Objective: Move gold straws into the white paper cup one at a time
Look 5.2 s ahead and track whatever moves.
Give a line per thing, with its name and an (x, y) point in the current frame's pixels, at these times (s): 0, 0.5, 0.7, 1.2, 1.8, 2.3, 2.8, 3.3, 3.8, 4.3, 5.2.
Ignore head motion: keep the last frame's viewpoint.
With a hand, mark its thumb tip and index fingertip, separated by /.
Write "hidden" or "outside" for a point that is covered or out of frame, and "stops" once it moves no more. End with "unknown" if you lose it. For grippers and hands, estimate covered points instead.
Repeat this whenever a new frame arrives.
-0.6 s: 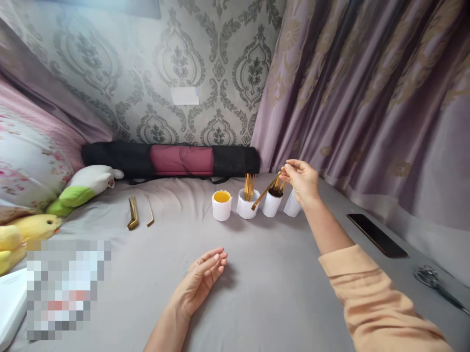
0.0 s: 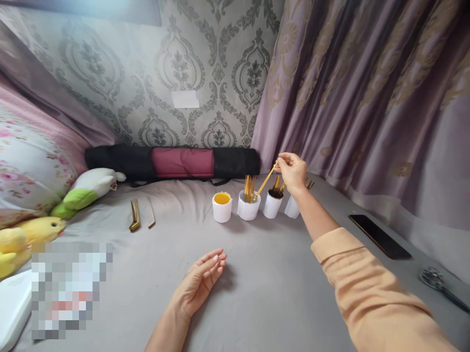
gold straw: (266, 181) (261, 185) (259, 185) (257, 188) (255, 189) (255, 189) (254, 188) (255, 187) hidden hidden hidden
left hand: (219, 259)/(220, 251) (219, 259)/(221, 250) (219, 259)/(220, 250) (218, 259)/(220, 250) (218, 259)/(220, 250) (219, 258)/(220, 250) (219, 258)/(220, 250) (218, 257)/(220, 249) (215, 257)/(219, 250) (216, 257)/(220, 250) (206, 245)/(208, 240)
right hand: (279, 158)/(279, 156) (265, 167)/(264, 166) (263, 168)/(262, 167) (260, 173)/(258, 171) (258, 176)/(257, 175) (259, 177)/(257, 176) (259, 176)/(255, 175) (262, 175)/(258, 173) (269, 180)/(264, 179) (244, 214)/(240, 218) (232, 230)/(230, 238)

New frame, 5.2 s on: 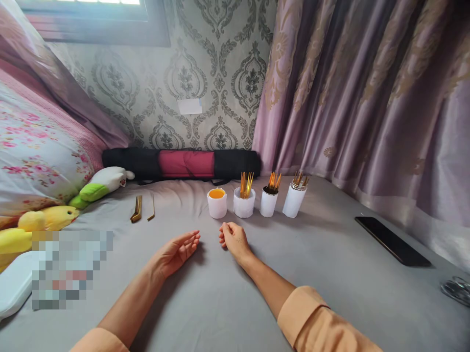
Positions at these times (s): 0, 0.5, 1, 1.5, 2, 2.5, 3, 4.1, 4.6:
left hand: (196, 236)/(198, 232) (185, 225)/(185, 221) (178, 223)/(177, 220) (170, 221)/(168, 220) (151, 221)/(153, 217) (150, 219)/(152, 215) (153, 219)/(155, 218) (157, 213)/(156, 213) (161, 214)/(160, 211)

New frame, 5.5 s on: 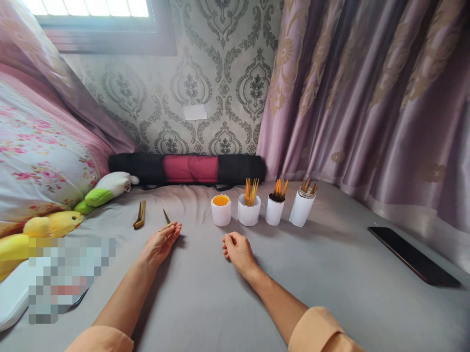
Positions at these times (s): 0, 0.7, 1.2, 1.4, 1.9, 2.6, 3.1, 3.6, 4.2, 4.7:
gold straw: (168, 220) (181, 226) (187, 231) (188, 223) (200, 221) (212, 221) (217, 232) (222, 233) stops
left hand: (175, 229)/(175, 223) (193, 239)/(195, 232) (201, 249)/(203, 243) (202, 251)/(205, 245) (204, 256)/(210, 249) (199, 259)/(210, 248) (197, 261)/(208, 251) (198, 262)/(208, 254) (205, 263)/(211, 254) (210, 266)/(213, 255)
right hand: (226, 234)/(223, 242) (226, 235)/(223, 242) (225, 234)/(222, 242) (224, 234)/(222, 242) (224, 233)/(220, 241) (221, 235)/(218, 236) (216, 239)/(216, 232) (218, 237)/(217, 234) (220, 236)/(220, 233) (221, 235)/(221, 232)

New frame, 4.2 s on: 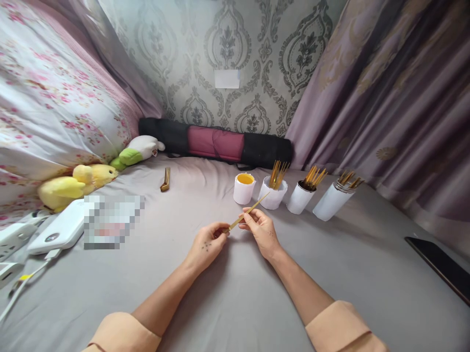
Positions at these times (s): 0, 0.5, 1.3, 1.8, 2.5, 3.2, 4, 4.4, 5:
gold straw: (248, 211) (248, 212) (250, 213) (248, 216) (252, 215) (264, 211) (299, 171) (301, 166) (294, 169)
left hand: (227, 235)/(233, 228) (234, 239)/(235, 229) (236, 241)/(238, 231) (240, 245)/(241, 235) (240, 248)/(242, 237) (239, 243)/(243, 238) (229, 232)/(235, 229) stops
right hand: (245, 214)/(244, 210) (247, 213)/(245, 210) (249, 214)/(246, 209) (249, 211)/(250, 201) (260, 191)/(264, 183) (284, 182)/(283, 182) (328, 145)/(329, 145) (326, 144)/(326, 143) (310, 149)/(310, 149)

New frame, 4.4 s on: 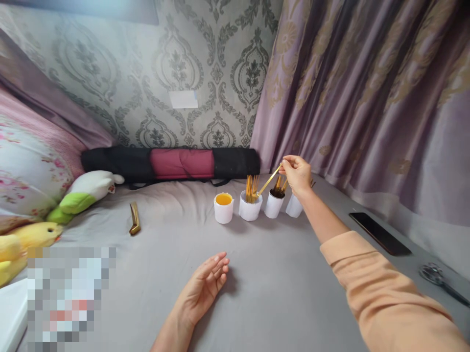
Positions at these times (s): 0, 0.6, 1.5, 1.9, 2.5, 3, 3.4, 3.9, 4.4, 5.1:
gold straw: (269, 181) (264, 183) (259, 188) stops
right hand: (284, 160)/(284, 158) (273, 164)/(273, 164) (263, 173)/(262, 172) (262, 175)/(260, 174) (261, 178)/(258, 175) (260, 179)/(256, 174) (260, 179)/(257, 173) (262, 179)/(259, 174) (264, 180)/(260, 175) (262, 185)/(260, 186)

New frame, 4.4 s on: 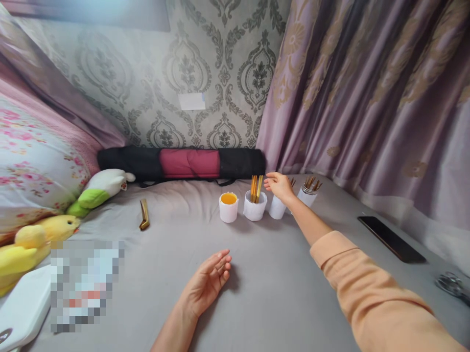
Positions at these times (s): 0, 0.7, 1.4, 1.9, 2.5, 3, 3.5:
left hand: (223, 258)/(227, 252) (222, 257)/(226, 251) (222, 258)/(226, 252) (222, 257)/(225, 252) (221, 256)/(223, 253) (218, 248)/(220, 247) (194, 228)/(193, 228)
right hand: (269, 180)/(265, 176) (267, 186)/(265, 186) (257, 203)/(254, 207) (236, 220)/(234, 228) (231, 228)/(228, 237) (229, 230)/(227, 237) (227, 230)/(226, 237)

